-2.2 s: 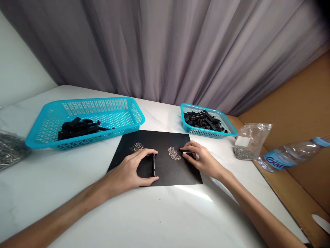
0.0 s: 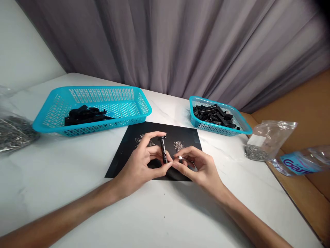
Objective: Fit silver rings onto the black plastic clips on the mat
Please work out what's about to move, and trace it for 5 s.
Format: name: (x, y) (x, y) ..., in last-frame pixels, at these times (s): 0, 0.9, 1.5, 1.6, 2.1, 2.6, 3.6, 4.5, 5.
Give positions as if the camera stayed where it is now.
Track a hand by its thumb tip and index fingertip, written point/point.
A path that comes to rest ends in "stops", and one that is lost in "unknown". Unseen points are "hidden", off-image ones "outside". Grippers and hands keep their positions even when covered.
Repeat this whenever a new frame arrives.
black plastic clip: (163, 151) (171, 163) (172, 164) stops
white-tipped swab tool: (185, 159) (192, 162) (187, 164) (188, 164) hidden hidden (189, 148) (182, 156) (183, 155)
left hand: (171, 164)/(166, 137) (172, 175)/(174, 152) (173, 177)/(172, 153) (173, 177)/(172, 153) (175, 178)/(173, 155) (176, 176)/(173, 154) (173, 177)/(173, 154) stops
right hand: (175, 163)/(176, 160) (182, 154)/(179, 156) (178, 154)/(177, 157) (179, 154)/(177, 157) (179, 154)/(178, 159) (180, 155)/(177, 162) (183, 149)/(180, 149) (180, 155)/(174, 155) (181, 154)/(178, 157)

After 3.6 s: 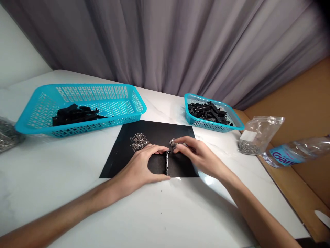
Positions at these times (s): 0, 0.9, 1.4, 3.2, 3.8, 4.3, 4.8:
black plastic clip: (167, 163) (167, 163) (167, 164) (89, 103) stops
black plastic clip: hidden hidden hidden hidden (145, 157) (156, 156) (155, 146)
white-tipped swab tool: (185, 145) (178, 154) (178, 153) (186, 157) (186, 158) (185, 152) (183, 152)
right hand: (179, 147)/(176, 147) (175, 153)/(170, 153) (177, 152)/(174, 155) (186, 156)/(180, 157) (182, 157)/(178, 160) (180, 152)/(177, 153) (174, 160)/(169, 151)

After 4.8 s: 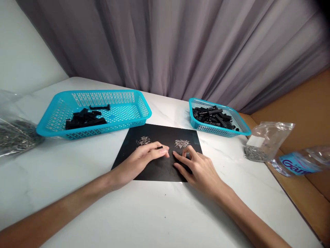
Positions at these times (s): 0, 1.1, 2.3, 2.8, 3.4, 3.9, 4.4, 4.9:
black plastic clip: (160, 149) (170, 155) (159, 156) (164, 160) (164, 156) (168, 149) stops
white-tipped swab tool: (188, 156) (186, 157) (189, 157) (189, 159) (199, 152) (190, 155) (189, 153) (189, 159)
left hand: (165, 149)/(167, 159) (168, 158)/(167, 162) (171, 165)/(168, 147) (179, 160)/(179, 162) (177, 158)/(175, 162) (174, 160)/(179, 162) (172, 162)/(180, 161) (170, 160)/(179, 158)
right hand: (178, 163)/(173, 154) (178, 157)/(177, 156) (180, 157)/(178, 158) (180, 160)/(176, 153) (190, 153)/(187, 153) (182, 160)/(180, 159) (182, 159)/(177, 158) (177, 159)/(179, 162)

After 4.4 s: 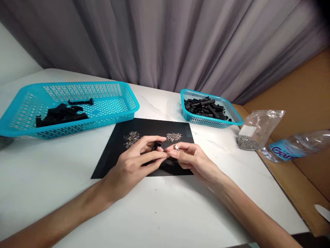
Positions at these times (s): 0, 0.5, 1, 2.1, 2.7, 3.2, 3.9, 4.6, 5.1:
black plastic clip: (157, 146) (158, 146) (156, 154) (161, 162) stops
white-tipped swab tool: (178, 148) (179, 154) (184, 148) (173, 152) (171, 156) (177, 149) (177, 148) (175, 152) (173, 152)
left hand: (160, 158)/(169, 157) (158, 157)/(168, 153) (165, 165)/(166, 144) (170, 177)/(163, 151) (169, 177)/(165, 152) (169, 177)/(164, 151) (169, 179)/(165, 153) (168, 179)/(166, 151) (169, 179)/(167, 151)
right hand: (170, 155)/(167, 154) (166, 155)/(169, 158) (171, 148)/(172, 150) (165, 150)/(162, 154) (167, 154)/(160, 154) (167, 148)/(161, 149) (165, 147)/(166, 149) (171, 152)/(165, 152) (171, 152)/(162, 153)

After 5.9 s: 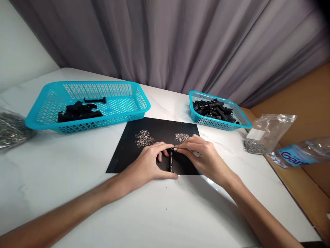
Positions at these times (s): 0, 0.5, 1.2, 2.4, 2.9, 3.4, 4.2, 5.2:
black plastic clip: (171, 161) (171, 162) (172, 162) (169, 159) (167, 159) (164, 158) (164, 159) (165, 150)
white-tipped swab tool: (183, 150) (181, 148) (173, 149) (194, 161) (185, 159) (179, 159) (201, 145) (192, 149)
left hand: (178, 177)/(176, 150) (178, 176)/(175, 152) (178, 174)/(174, 151) (175, 171)/(171, 151) (174, 170)/(168, 149) (172, 168)/(165, 149) (171, 169)/(166, 149) (174, 162)/(170, 138)
right hand: (181, 149)/(175, 152) (176, 150)/(177, 150) (177, 149)/(175, 150) (182, 150)/(175, 151) (174, 157)/(171, 156) (172, 155)/(168, 155) (192, 141)/(187, 139) (183, 149)/(179, 149)

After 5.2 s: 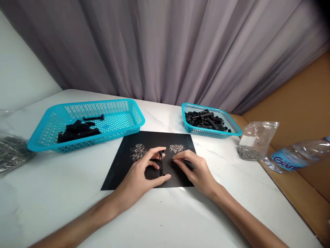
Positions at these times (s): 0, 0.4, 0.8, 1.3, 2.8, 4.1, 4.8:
black plastic clip: (161, 163) (164, 169) (166, 171) (166, 170) (165, 172) (166, 171) (165, 169)
white-tipped swab tool: (187, 161) (189, 164) (186, 165) (187, 164) (185, 157) (186, 156) (189, 149)
left hand: (169, 175)/(165, 151) (173, 182)/(168, 156) (173, 186)/(167, 161) stops
right hand: (178, 161)/(174, 162) (179, 160)/(168, 157) (176, 159)/(167, 160) (176, 159)/(168, 162) (170, 166)/(163, 164) (187, 156)/(187, 155) (184, 151)/(187, 153)

